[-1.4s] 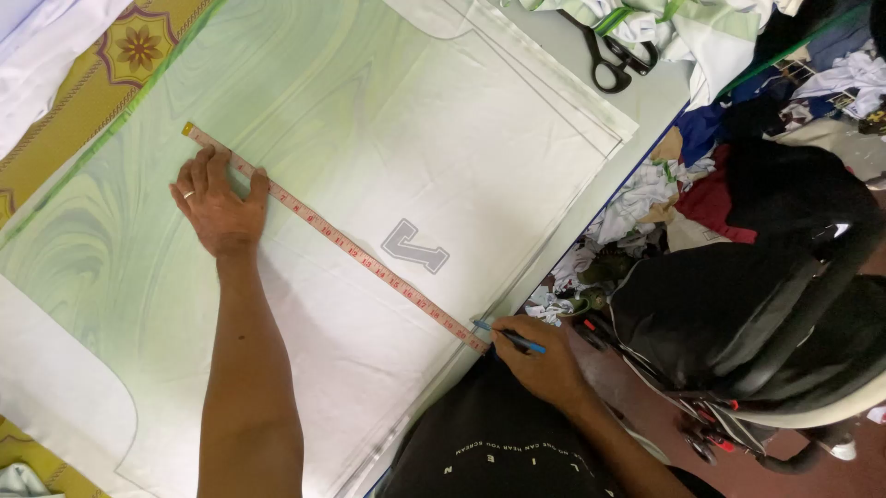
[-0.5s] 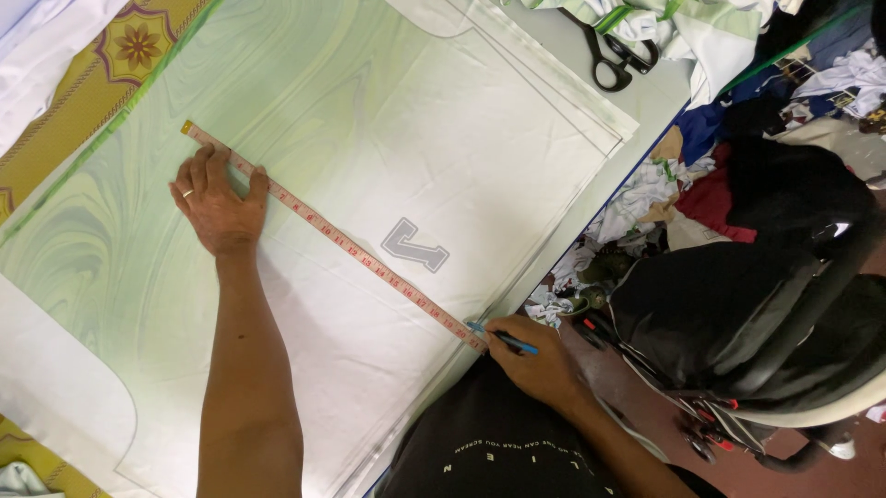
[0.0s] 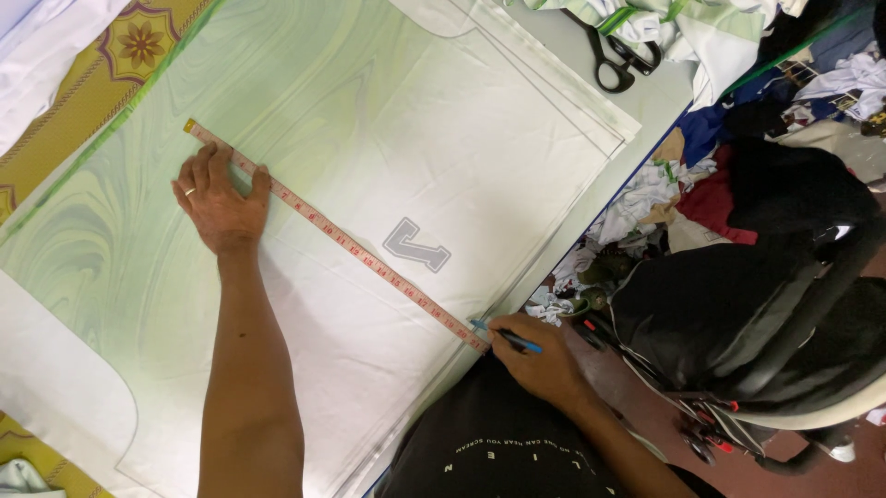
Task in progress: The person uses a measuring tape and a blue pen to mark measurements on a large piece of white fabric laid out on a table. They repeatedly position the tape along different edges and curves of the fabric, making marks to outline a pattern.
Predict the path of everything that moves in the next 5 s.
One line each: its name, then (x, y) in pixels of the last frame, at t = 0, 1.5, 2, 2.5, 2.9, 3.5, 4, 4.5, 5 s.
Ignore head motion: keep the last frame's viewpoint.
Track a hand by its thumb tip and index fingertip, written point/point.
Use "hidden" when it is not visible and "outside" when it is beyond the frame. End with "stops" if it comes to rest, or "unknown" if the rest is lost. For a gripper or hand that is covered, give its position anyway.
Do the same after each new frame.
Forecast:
pink measuring tape: (336, 235) (346, 235) (347, 236) (342, 246) (319, 235) (295, 223) (298, 226) (294, 213) (286, 206)
blue pen: (508, 336) (518, 301) (518, 301) (444, 236) (265, 123) (216, 108) (230, 91) (250, 94) (251, 95)
left hand: (261, 171)/(229, 154) (251, 170)/(230, 156) (253, 171)/(232, 159) (248, 176)/(215, 155) (240, 172)/(208, 150) (231, 173)/(201, 149) (232, 173)/(204, 153) (216, 147)/(179, 126) (212, 142)/(175, 123)
right hand: (486, 333)/(486, 325) (481, 337)/(504, 296) (482, 336)/(506, 297) (439, 262)/(426, 219) (243, 128)/(241, 126) (198, 116)/(198, 118) (209, 94)/(204, 95) (226, 87)/(227, 84) (229, 90)/(227, 85)

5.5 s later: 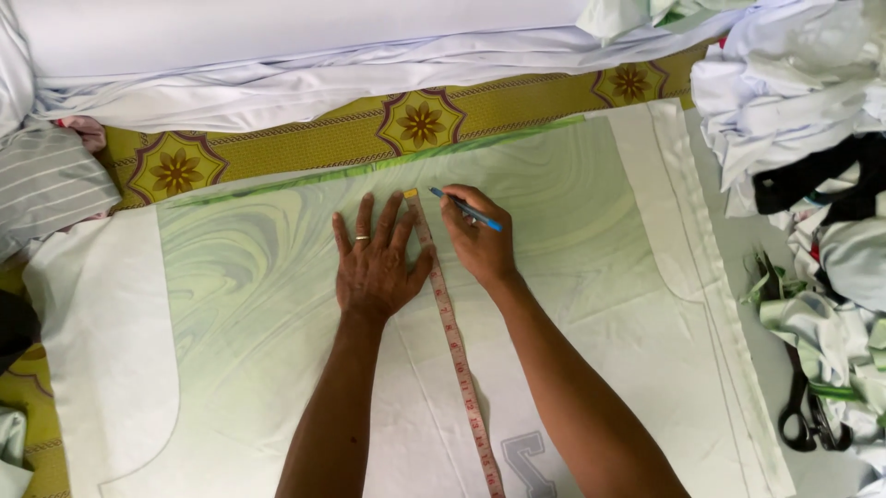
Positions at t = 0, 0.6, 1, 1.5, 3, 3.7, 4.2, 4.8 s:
blue pen: (467, 209) (461, 212) (499, 209) (532, 206) (467, 221) (404, 225) (274, 255) (312, 245)
left hand: (430, 251)/(414, 211) (430, 253)/(415, 212) (432, 255)/(417, 215) (434, 255)/(416, 216) (343, 244)/(321, 211) (189, 268)/(158, 247) (186, 271)/(154, 248) (183, 270)/(151, 248)
right hand: (445, 200)/(443, 191) (446, 202)/(441, 193) (485, 200)/(486, 191) (519, 197)/(520, 188) (454, 221)/(453, 206) (394, 226)/(389, 211) (269, 262)/(258, 250) (311, 249)/(302, 235)

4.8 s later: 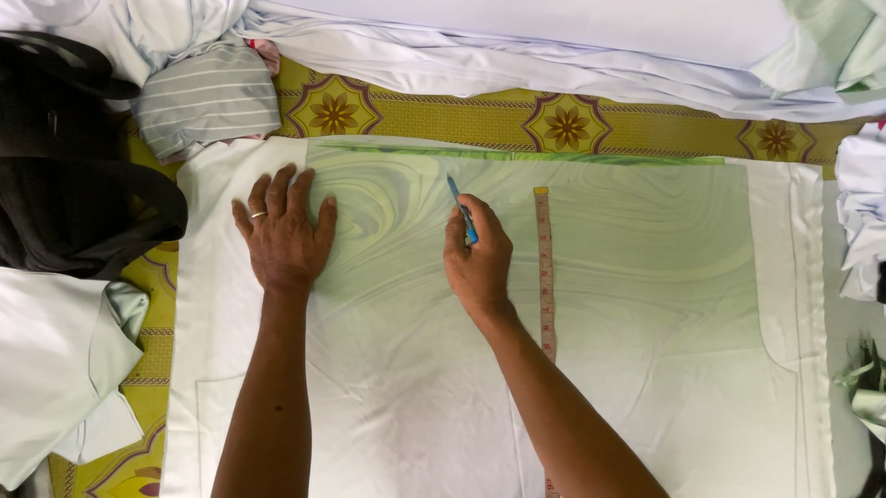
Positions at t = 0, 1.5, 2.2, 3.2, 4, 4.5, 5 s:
pink measuring tape: (548, 332) (548, 332) (514, 363) (688, 456) (717, 470) outside outside
blue pen: (462, 209) outside outside outside outside outside outside
left hand: (330, 202)/(307, 174) (514, 367)/(511, 327) (556, 447)/(559, 422) (755, 480)/(782, 459) outside outside outside
right hand: (459, 213)/(456, 198) outside outside outside outside outside outside

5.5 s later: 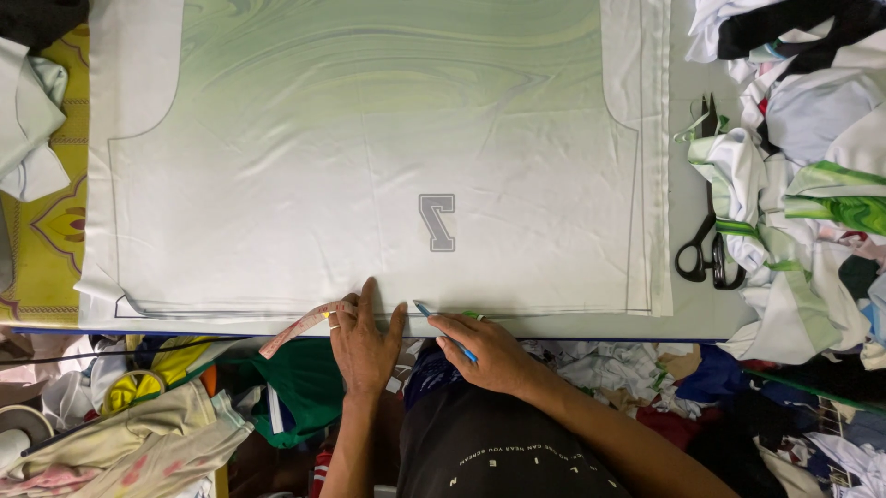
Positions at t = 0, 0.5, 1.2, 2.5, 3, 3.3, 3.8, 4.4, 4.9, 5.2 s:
pink measuring tape: (300, 325) (302, 324) (304, 323) (306, 325) (311, 324) (313, 323) (313, 322) (314, 324) (449, 289) (454, 286)
blue pen: (447, 332) (451, 332) (463, 335) (516, 347) (551, 351) (561, 353) (582, 356) (589, 357) stops
left hand: (404, 306)/(369, 280) (405, 306)/(371, 281) (405, 306)/(371, 281) (405, 307)/(370, 279) (407, 308)/(371, 278) (408, 309)/(371, 279) (406, 310)/(370, 280) (406, 311)/(369, 279) (537, 341)/(545, 309) (541, 343)/(551, 316)
right hand: (440, 338)/(426, 317) (443, 336)/(431, 315) (455, 339)/(442, 319) (508, 350)/(500, 326) (543, 353)/(537, 328) (553, 355)/(548, 330) (573, 357)/(570, 332) (582, 359)/(579, 334) (586, 357)/(585, 337) (587, 347)/(579, 333)

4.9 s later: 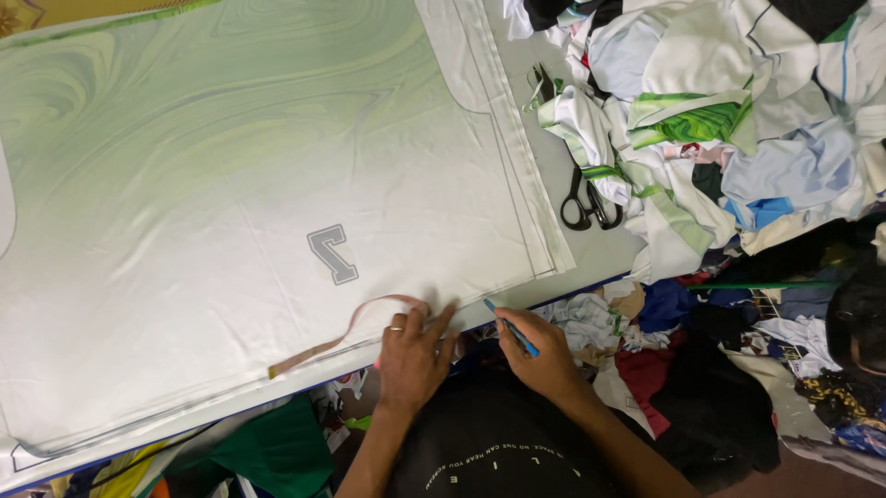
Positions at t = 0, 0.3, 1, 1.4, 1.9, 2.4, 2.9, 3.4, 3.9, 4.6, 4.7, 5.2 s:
pink measuring tape: (357, 313) (364, 307) (362, 307) (364, 307) (363, 309) (366, 306) (372, 305) (368, 307) (244, 366) outside outside outside
blue pen: (511, 328) (505, 326) (518, 323) (518, 324) (528, 319) (517, 284) (516, 283) (522, 280) (481, 305) (289, 387) (268, 389) (177, 427)
left hand: (456, 332)/(454, 299) (463, 332)/(464, 304) (459, 331)/(461, 305) (456, 333)/(459, 302) (456, 334)/(459, 301) (448, 313)/(448, 307) (451, 307)/(446, 305) (445, 321)/(446, 311) (230, 417)/(229, 404) outside unknown
right hand: (501, 331)/(495, 313) (497, 322)/(488, 311) (509, 317)/(500, 307) (507, 323)/(502, 307) (519, 318)/(512, 303) (508, 290)/(496, 279) (509, 284)/(496, 282) (517, 286)/(499, 278) (472, 315)/(466, 301) (283, 397)/(277, 380) (264, 398)/(262, 379) (197, 454)/(182, 430)

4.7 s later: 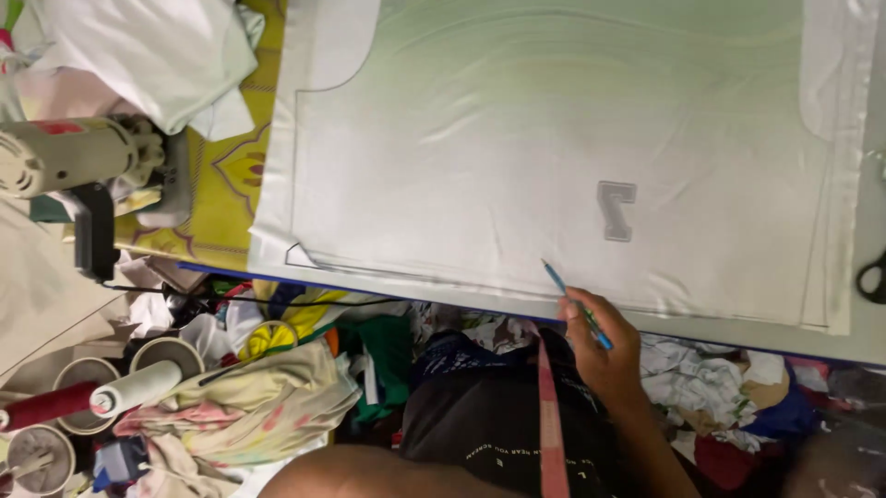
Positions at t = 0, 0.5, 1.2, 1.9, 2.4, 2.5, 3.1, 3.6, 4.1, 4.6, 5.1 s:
pink measuring tape: (582, 363) (407, 303) (508, 305) (583, 288) (577, 288) (573, 287) (569, 287) (585, 292) (411, 281) hidden hidden
blue pen: (577, 304) (464, 297) (717, 379) (817, 315) (809, 312) (810, 313) (803, 314) (814, 313) (487, 292) (380, 295) (392, 307)
right hand: (575, 310)/(568, 292) (473, 329)/(468, 302) (669, 357)/(665, 345) (793, 316)/(790, 319) (786, 314)/(784, 317) (785, 315)/(782, 317) (779, 314)/(775, 315) (783, 313)/(788, 303) (479, 300)/(474, 280) (370, 290)/(360, 277) (376, 304)/(367, 292)

